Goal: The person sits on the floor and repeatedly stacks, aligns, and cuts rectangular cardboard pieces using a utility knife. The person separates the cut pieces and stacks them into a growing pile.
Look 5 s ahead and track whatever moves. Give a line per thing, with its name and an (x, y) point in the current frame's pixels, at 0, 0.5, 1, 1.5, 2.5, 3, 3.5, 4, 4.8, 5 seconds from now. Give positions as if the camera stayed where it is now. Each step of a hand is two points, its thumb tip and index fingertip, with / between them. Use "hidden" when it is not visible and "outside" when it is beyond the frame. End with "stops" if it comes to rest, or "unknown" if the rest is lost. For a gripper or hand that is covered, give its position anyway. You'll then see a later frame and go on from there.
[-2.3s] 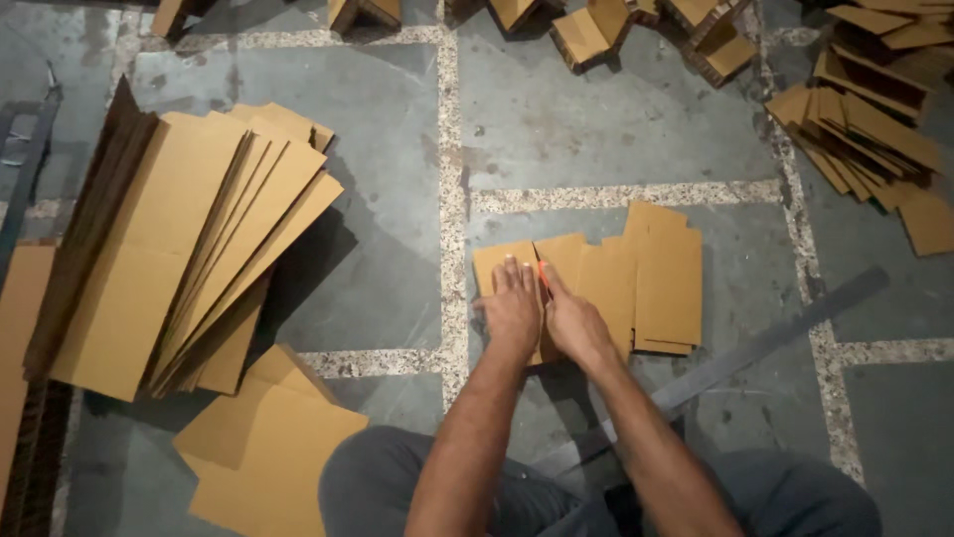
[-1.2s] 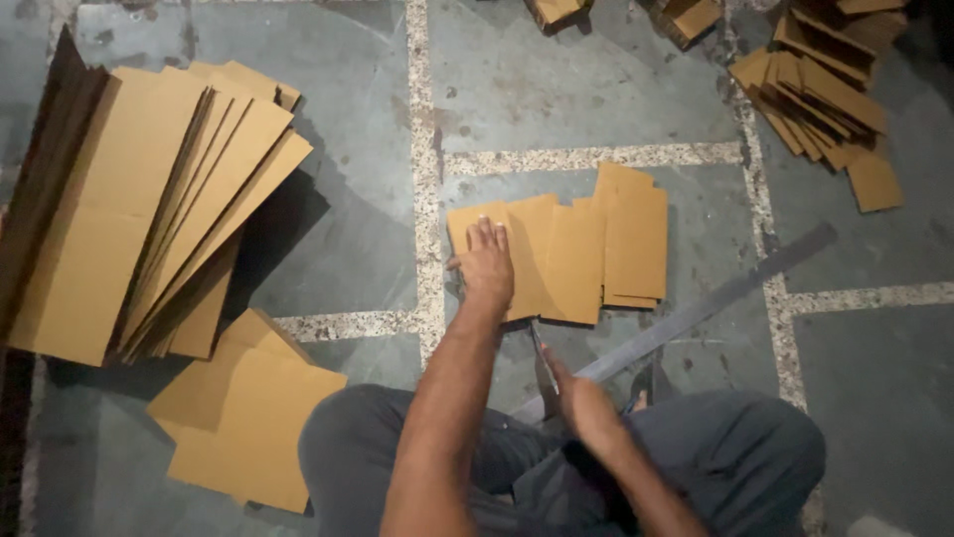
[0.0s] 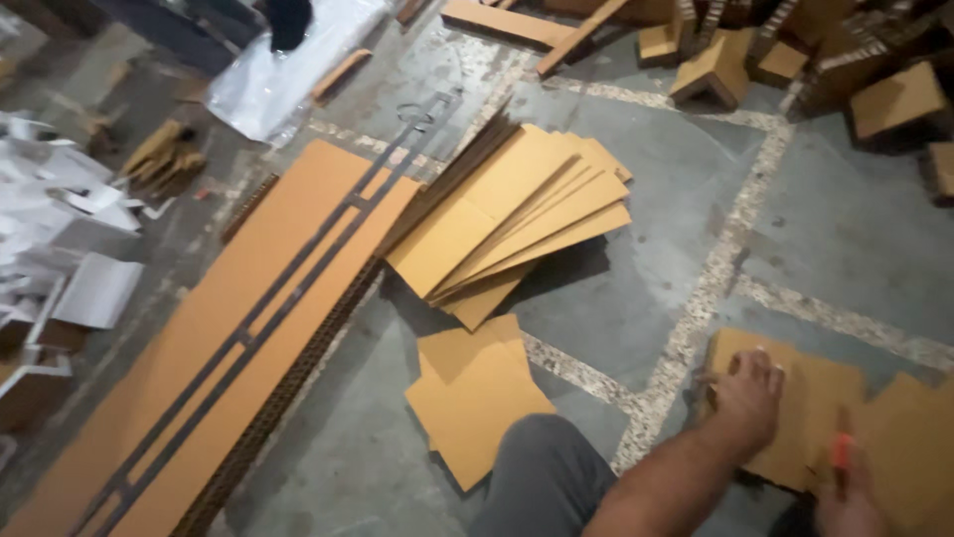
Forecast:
red utility knife: (842, 455) (816, 430) (795, 404) (787, 481) (810, 457) (814, 402) (795, 403) outside (799, 398) (789, 451)
left hand: (764, 417)/(775, 364) (749, 418)/(768, 363) (762, 423)/(781, 371) (754, 440)/(788, 365) (750, 455)/(790, 365) (756, 454)/(789, 365) (776, 426)/(790, 368) (757, 448)/(794, 364) (772, 405)/(787, 364) (755, 440)/(787, 364)
right hand: (833, 429)/(837, 423) (809, 462)/(838, 422) (795, 397)/(807, 374) (802, 501)/(803, 445) (825, 495)/(832, 445) (813, 437)/(832, 393) (807, 417)/(818, 379) outside/(800, 535) (796, 407)/(815, 371) (800, 475)/(810, 424)

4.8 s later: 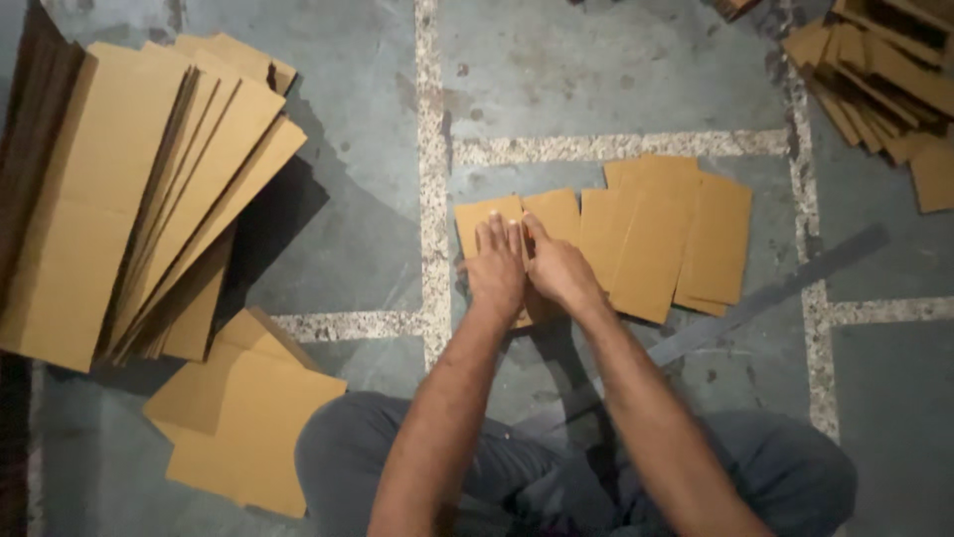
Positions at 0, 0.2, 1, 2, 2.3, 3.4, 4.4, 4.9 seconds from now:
red utility knife: (529, 245) (540, 291) (525, 243) (554, 369) (556, 396) stops
stack of small cardboard rectangles: (653, 242) (653, 242) (653, 242) (653, 242) (653, 242) (599, 249) (519, 272) (559, 291)
single cardboard rectangle: (493, 261) (495, 258) (490, 264) (498, 255) (490, 256) (468, 266) (459, 271) (487, 277)
left hand: (514, 262)/(510, 220) (514, 299)/(510, 221) (509, 264)/(506, 223) (496, 307)/(468, 269) (493, 297)/(468, 265) (456, 276)/(438, 257) (449, 277)/(420, 265) (487, 295)/(466, 264)
right hand: (527, 257)/(530, 217) (552, 311)/(543, 264) (525, 253)/(525, 218) (550, 384)/(563, 350) (526, 314)/(549, 275) (553, 249)/(569, 232) (518, 271)/(542, 229) (553, 271)/(550, 259)

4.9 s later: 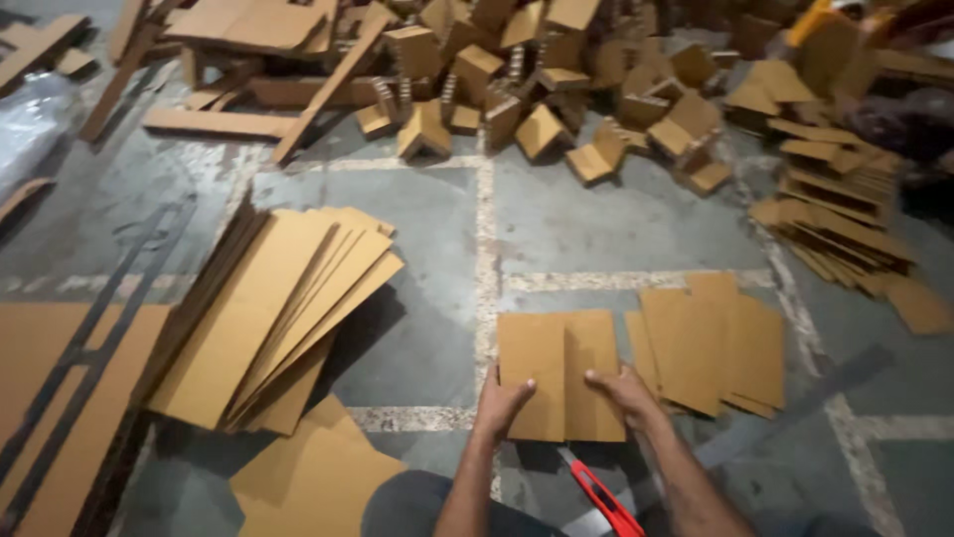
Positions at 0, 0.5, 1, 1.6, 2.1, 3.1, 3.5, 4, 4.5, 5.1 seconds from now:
stack of small cardboard rectangles: (592, 376) (628, 373) (607, 425) (622, 386) (578, 388) (669, 361) (639, 362) (626, 362) (622, 364) (620, 368)
single cardboard rectangle: (532, 374) (495, 386) (561, 422) (478, 396) (447, 400) (471, 399) stops
left hand: (533, 382)/(516, 361) (506, 395)/(476, 381) (544, 423)/(536, 411) (465, 409)/(461, 401) (516, 410)/(481, 386) (602, 369)/(556, 328) (609, 361)/(568, 317) (608, 361)/(567, 321) (603, 361)/(561, 321) (594, 370)/(551, 332)
right hand: (588, 374)/(585, 367) (614, 387)/(628, 369) (614, 413)/(613, 389) (618, 400)/(644, 352) (576, 414)/(592, 363) (687, 363)/(737, 321) (659, 346)/(685, 329) (628, 379)/(651, 358) (613, 373)/(632, 359) (618, 381)/(632, 360)

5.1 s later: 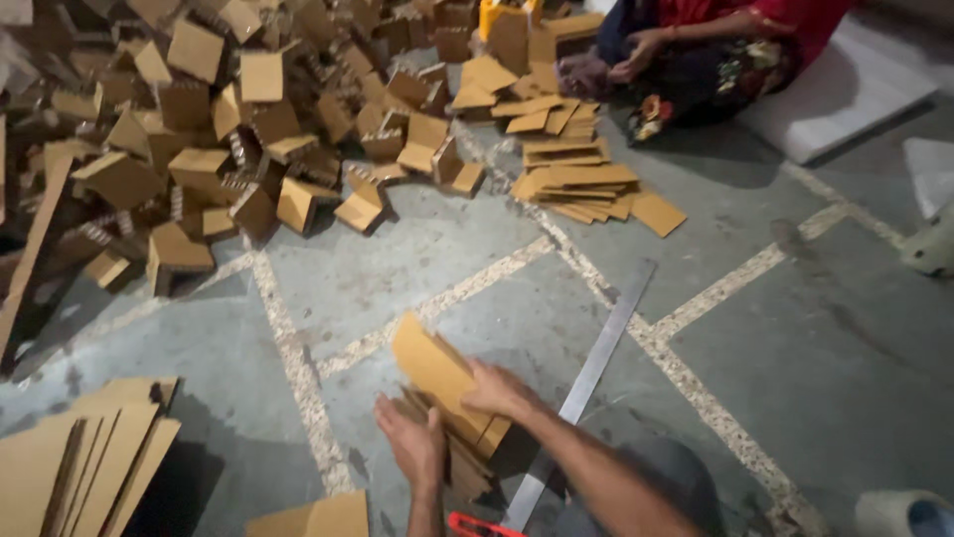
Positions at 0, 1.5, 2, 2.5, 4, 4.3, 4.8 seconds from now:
stack of small cardboard rectangles: (447, 398) (446, 408) (403, 402) (438, 411) (439, 420) (442, 430) (419, 420)
left hand: (434, 407)/(377, 394) (425, 449)/(433, 427) (422, 455)/(422, 424) (466, 448)/(427, 403) (460, 454)/(422, 415) (456, 462)/(443, 433) (414, 441)/(413, 419)
right hand: (466, 400)/(473, 371) (443, 429)/(454, 354) (446, 452)/(449, 348) (461, 457)/(445, 378) (473, 387)/(454, 379) (472, 394)/(448, 395) (445, 447)/(439, 382)

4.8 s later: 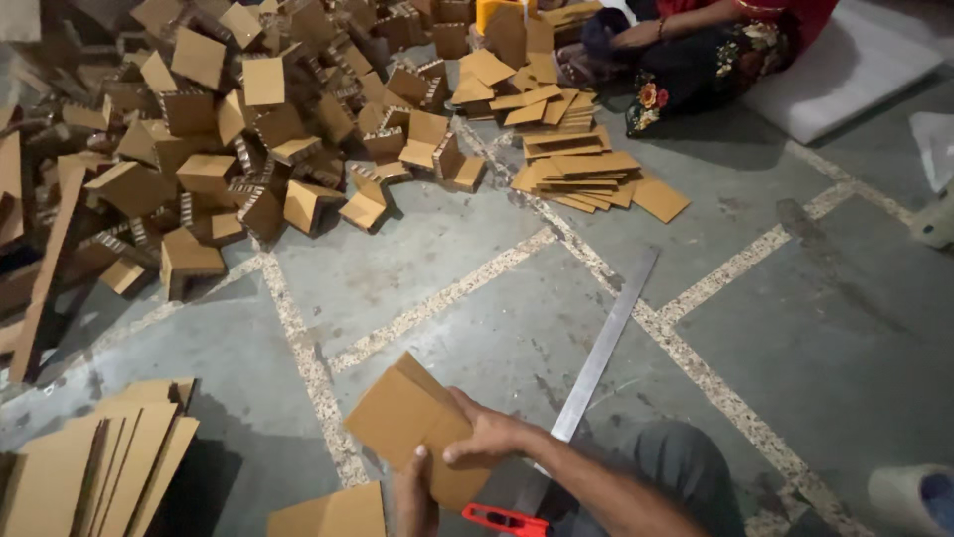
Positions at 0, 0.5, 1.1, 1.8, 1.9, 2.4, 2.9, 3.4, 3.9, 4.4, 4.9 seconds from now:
stack of small cardboard rectangles: (420, 428) (559, 244) (595, 235) (591, 225) stops
stack of square cardboard sheets: outside outside outside outside outside outside outside outside outside (397, 440) (366, 427)
left hand: (418, 450)/(415, 427) (425, 461)/(396, 438) (434, 482)/(407, 462) outside outside outside outside outside (378, 520)/(285, 500) (403, 461)/(375, 433) (404, 460)/(379, 437)
right hand: (449, 455)/(440, 388) (569, 257)/(567, 239) (591, 238)/(624, 218) (523, 478)/(504, 445) (510, 488)/(494, 456) outside outside outside (461, 436)/(444, 409) (482, 421)/(472, 391) (474, 425)/(460, 387)

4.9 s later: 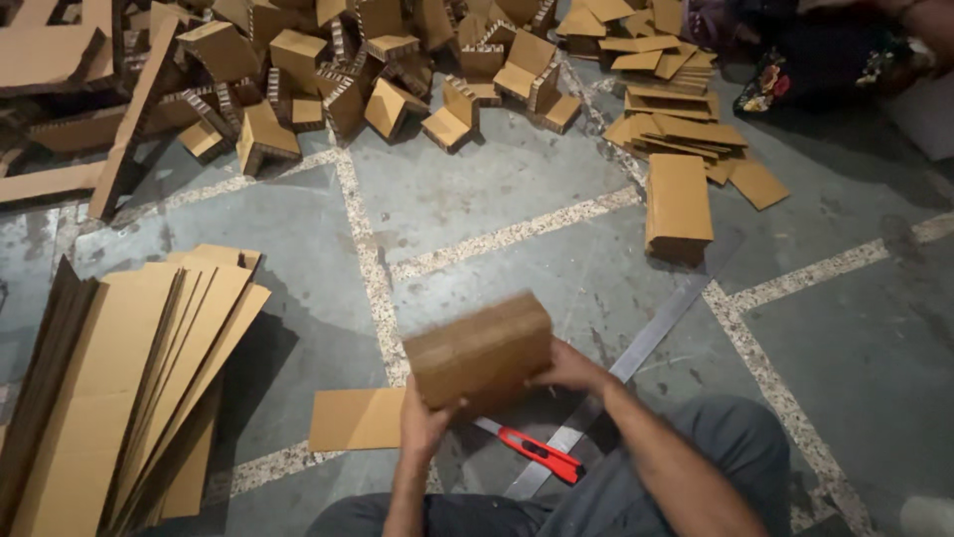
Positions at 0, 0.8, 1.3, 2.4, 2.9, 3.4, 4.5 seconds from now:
stack of square cardboard sheets: (480, 352) (480, 320) (499, 350) (442, 399) outside outside outside
left hand: (457, 394)/(434, 367) (429, 407)/(388, 367) (435, 384)/(442, 374) (440, 431)/(419, 408) outside outside outside
right hand: (528, 377)/(518, 338) (526, 365)/(532, 315) (535, 375)/(526, 349) (532, 398)/(519, 359) outside/(446, 526) (440, 502)/(438, 480) (459, 489)/(448, 469)

